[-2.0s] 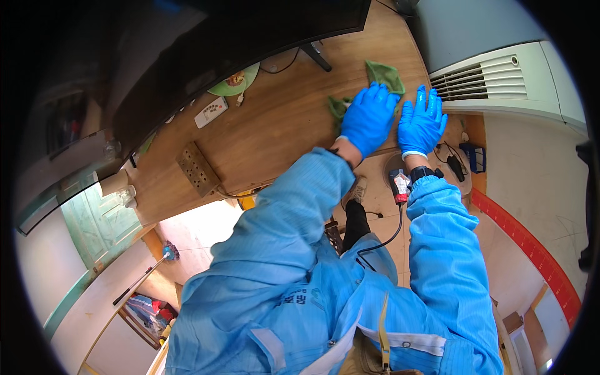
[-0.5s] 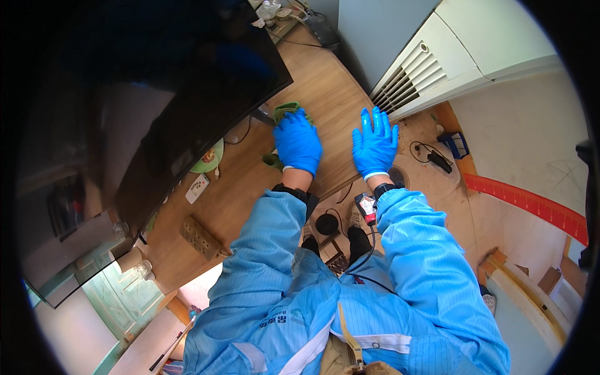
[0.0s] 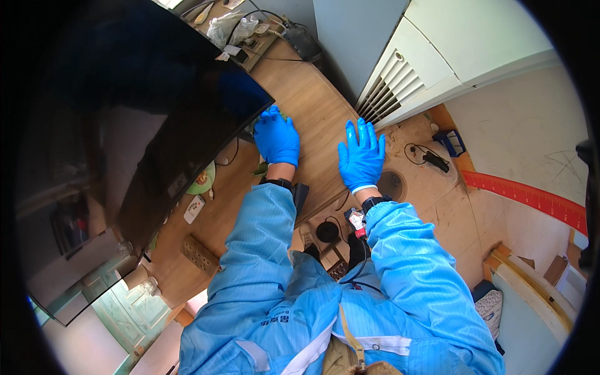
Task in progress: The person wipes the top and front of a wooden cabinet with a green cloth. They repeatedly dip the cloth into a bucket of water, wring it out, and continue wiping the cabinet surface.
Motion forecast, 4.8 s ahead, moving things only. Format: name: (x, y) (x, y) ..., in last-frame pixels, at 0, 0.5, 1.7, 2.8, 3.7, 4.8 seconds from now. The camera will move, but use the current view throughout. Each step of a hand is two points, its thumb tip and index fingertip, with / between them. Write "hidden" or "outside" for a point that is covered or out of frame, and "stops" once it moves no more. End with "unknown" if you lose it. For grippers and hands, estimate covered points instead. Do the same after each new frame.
green cloth: (267, 122) (305, 76) (302, 104) (281, 185) (311, 201) (376, 194)
left hand: (288, 120)/(275, 111) (322, 93)/(315, 80) (336, 144)/(348, 122) (294, 229)/(301, 225) (308, 241)/(307, 226) (391, 198)/(386, 195)
right hand: (342, 144)/(351, 122) (342, 147)/(352, 124) (365, 167)/(364, 152) (411, 240)/(408, 234) (408, 283)/(405, 277) (429, 242)/(422, 239)

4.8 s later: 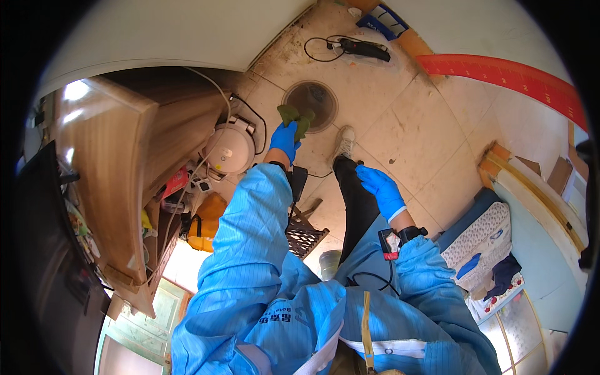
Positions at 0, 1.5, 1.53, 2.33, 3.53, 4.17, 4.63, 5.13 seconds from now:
green cloth: (296, 119) (305, 107) (305, 107) (305, 107) (288, 128) (286, 132) (291, 125) (288, 129)
round translucent plastic basin: (310, 106) (310, 106) (308, 106) (292, 130) stops
left hand: (295, 122)/(293, 120) (281, 183)/(279, 172) (277, 179)/(275, 167) (259, 165)/(254, 154) (246, 159)/(239, 147) (245, 158)/(241, 145) (243, 159)/(238, 146) (248, 156)/(241, 146)
right hand: (371, 171)/(361, 167) (295, 128)/(299, 119) (293, 129)/(298, 119) (270, 161)/(278, 140) (292, 140)/(297, 134) (291, 132)/(290, 129) (293, 144)/(297, 133) (296, 135)/(298, 132)

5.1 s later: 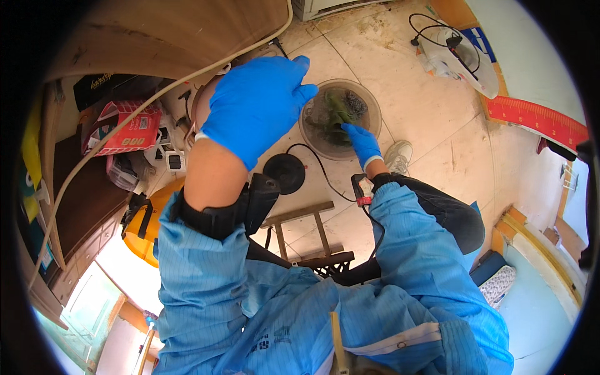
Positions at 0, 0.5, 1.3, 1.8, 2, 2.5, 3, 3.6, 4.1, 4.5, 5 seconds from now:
green cloth: (335, 114) (340, 129) (333, 125) (340, 119) (341, 124) (339, 126) (369, 122) (380, 111) (381, 101) (388, 88) (384, 108)
left hand: (311, 87)/(301, 65) (301, 85)/(292, 64) (292, 89)/(282, 60) (291, 89)/(283, 61) (290, 91)/(282, 63) (292, 91)/(285, 66) (339, 129)/(351, 89) (365, 119)/(374, 84) (374, 112)/(382, 81) (395, 111)/(399, 72) (399, 137)/(387, 98)
right hand: (347, 125)/(345, 126) (367, 124)/(359, 119) (337, 138)/(339, 127) (339, 140)/(342, 135) (340, 139)/(343, 135) (355, 125)/(351, 129) (413, 109)/(386, 118) (424, 106)/(408, 105) (410, 107)/(390, 100) (415, 94)/(380, 86) (411, 94)/(393, 75)

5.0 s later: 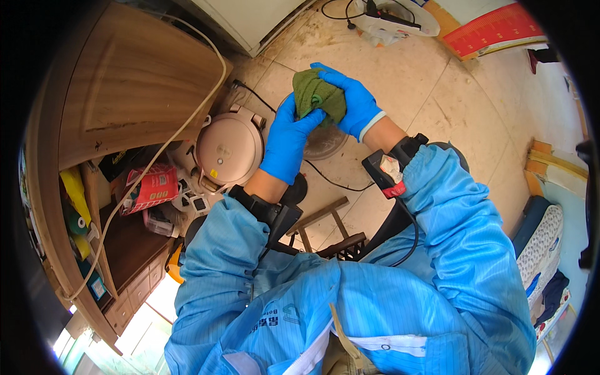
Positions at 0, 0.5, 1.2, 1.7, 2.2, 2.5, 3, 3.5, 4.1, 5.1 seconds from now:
green cloth: (319, 96) (320, 108) (295, 89) (315, 86) (322, 83) (304, 69) (289, 72) (295, 77) (290, 82) (291, 94)
left hand: (324, 111)/(309, 88) (329, 127)/(313, 67) (314, 109)/(277, 59) (334, 118)/(311, 46) (344, 110)/(335, 51) (324, 73)/(305, 51) (288, 55)/(284, 49) (280, 64)/(297, 56) (273, 69)/(291, 65) (286, 73)/(298, 70)
right hand: (326, 73)/(310, 67) (315, 80)/(302, 82) (277, 78)/(289, 76) (309, 68)/(293, 62) (320, 56)/(292, 53) (314, 47)/(296, 47) (302, 37)/(285, 51) (297, 37)/(284, 54) (286, 54)/(286, 76) (273, 71)/(295, 85)

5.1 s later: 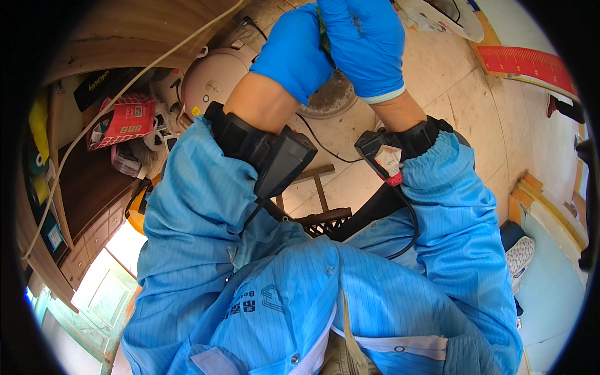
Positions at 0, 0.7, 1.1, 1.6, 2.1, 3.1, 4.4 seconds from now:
green cloth: (324, 33) (332, 27) (370, 28) (353, 18) (349, 16) (335, 23) (356, 50)
left hand: (322, 12)/(339, 12) outside/(334, 4) (380, 13)/outside (384, 12)/outside outside outside (325, 77)/(316, 49)
right hand: outside/(339, 21) outside/(335, 1) outside (371, 2)/(357, 2) outside outside/(354, 14) outside

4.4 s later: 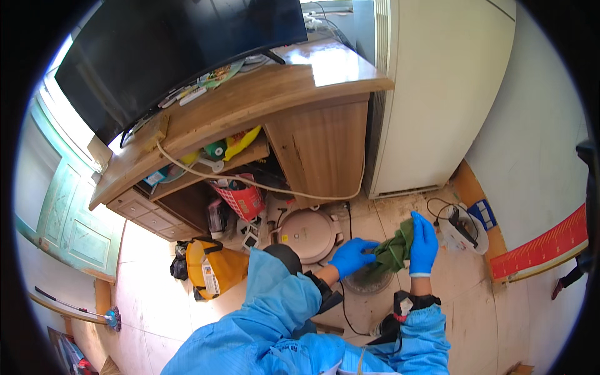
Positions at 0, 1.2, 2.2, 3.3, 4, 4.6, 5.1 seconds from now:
green cloth: (394, 249) (407, 241) (371, 233) (380, 248) (370, 247) (316, 192) (253, 91)
left hand: (373, 259)/(376, 244) (390, 258)/(385, 227) (367, 202)/(381, 206) (365, 245)/(366, 236) (349, 236)/(349, 226) (298, 190)/(308, 178) (252, 90)/(245, 64)
right hand: (418, 222)/(415, 215) (432, 221)/(419, 210) (383, 246)/(388, 221) (401, 223)/(391, 227) (388, 213)/(377, 216) (414, 210)/(395, 207) (408, 214)/(394, 211)

